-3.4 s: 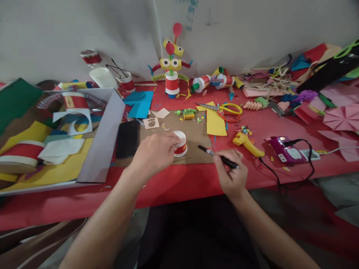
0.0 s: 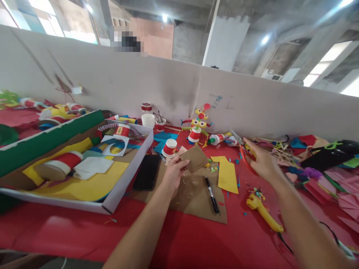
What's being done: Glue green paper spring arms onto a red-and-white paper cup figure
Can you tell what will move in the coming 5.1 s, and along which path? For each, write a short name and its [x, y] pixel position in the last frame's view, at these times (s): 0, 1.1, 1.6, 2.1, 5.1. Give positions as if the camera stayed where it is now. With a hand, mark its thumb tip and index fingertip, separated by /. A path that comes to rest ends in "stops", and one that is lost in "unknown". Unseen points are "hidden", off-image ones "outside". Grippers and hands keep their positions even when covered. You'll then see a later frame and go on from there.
small brown cardboard piece: [194, 159] [184, 153] [184, 160] stops
scissors with orange and yellow handles: [243, 150] [207, 176] [203, 177] [200, 179] hidden
left hand: [190, 161]/[188, 156] [183, 152]/[183, 149] [186, 157]/[186, 155] [185, 158]/[184, 155] [191, 162]/[188, 156]
right hand: [242, 155]/[239, 141] [206, 179]/[197, 177] unknown

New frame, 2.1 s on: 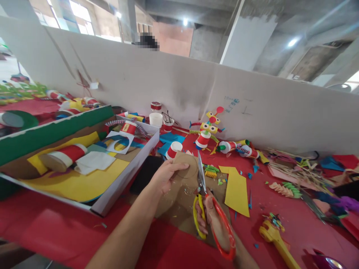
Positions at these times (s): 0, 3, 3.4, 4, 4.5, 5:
scissors with orange and yellow handles: [204, 196] hidden [209, 189] [207, 190] stops
left hand: [189, 166]/[189, 163] [195, 172]/[193, 163] [194, 172]/[193, 162] [189, 172]/[190, 163] [188, 171]/[189, 165] [186, 169]/[187, 166]

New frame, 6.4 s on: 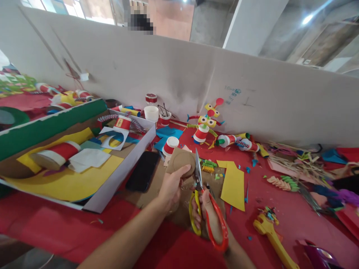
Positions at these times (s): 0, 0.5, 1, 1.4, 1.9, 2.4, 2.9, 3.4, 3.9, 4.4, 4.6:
left hand: [191, 166]/[188, 164] [193, 167]/[190, 165] [193, 167]/[189, 163] [190, 166]/[188, 158] [187, 167]/[186, 159] [183, 166]/[184, 158] [188, 161]/[184, 156] [188, 169]/[188, 162] [187, 169]/[188, 161] [184, 170]/[185, 163] [182, 170]/[184, 161]
right hand: [205, 191]/[195, 203] [209, 191]/[196, 203] [208, 191]/[194, 195] [206, 192]/[195, 196] [204, 193]/[194, 196] [200, 193]/[191, 197] [203, 193]/[191, 197] [209, 193]/[195, 198] [208, 194]/[195, 199] [202, 195]/[192, 199] [201, 195]/[192, 199]

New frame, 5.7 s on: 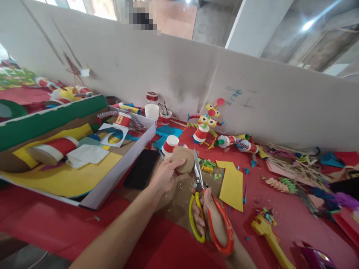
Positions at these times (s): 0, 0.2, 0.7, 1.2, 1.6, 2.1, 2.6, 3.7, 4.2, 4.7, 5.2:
left hand: [188, 159]/[187, 156] [190, 161]/[190, 157] [190, 163]/[190, 159] [189, 163]/[189, 158] [187, 162]/[186, 160] [184, 162]/[185, 158] [191, 161]/[188, 161] [191, 163]/[189, 161] [188, 164]/[186, 160] [183, 163]/[183, 162] [187, 159]/[185, 156]
right hand: [209, 189]/[194, 195] [212, 189]/[195, 195] [214, 188]/[194, 197] [212, 189]/[193, 197] [210, 190]/[192, 198] [206, 191]/[190, 198] [206, 189]/[191, 196] [210, 188]/[190, 195] [207, 190]/[190, 198] [202, 191]/[190, 198] [203, 189]/[189, 197]

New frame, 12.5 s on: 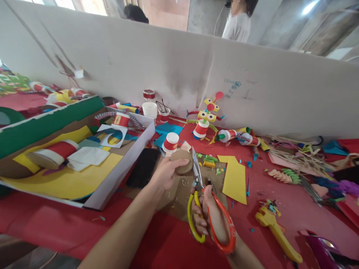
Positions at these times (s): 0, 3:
scissors with orange and yellow handles: [200, 189] [229, 174]
right hand: [210, 186]/[193, 196] [229, 177]/[233, 173]

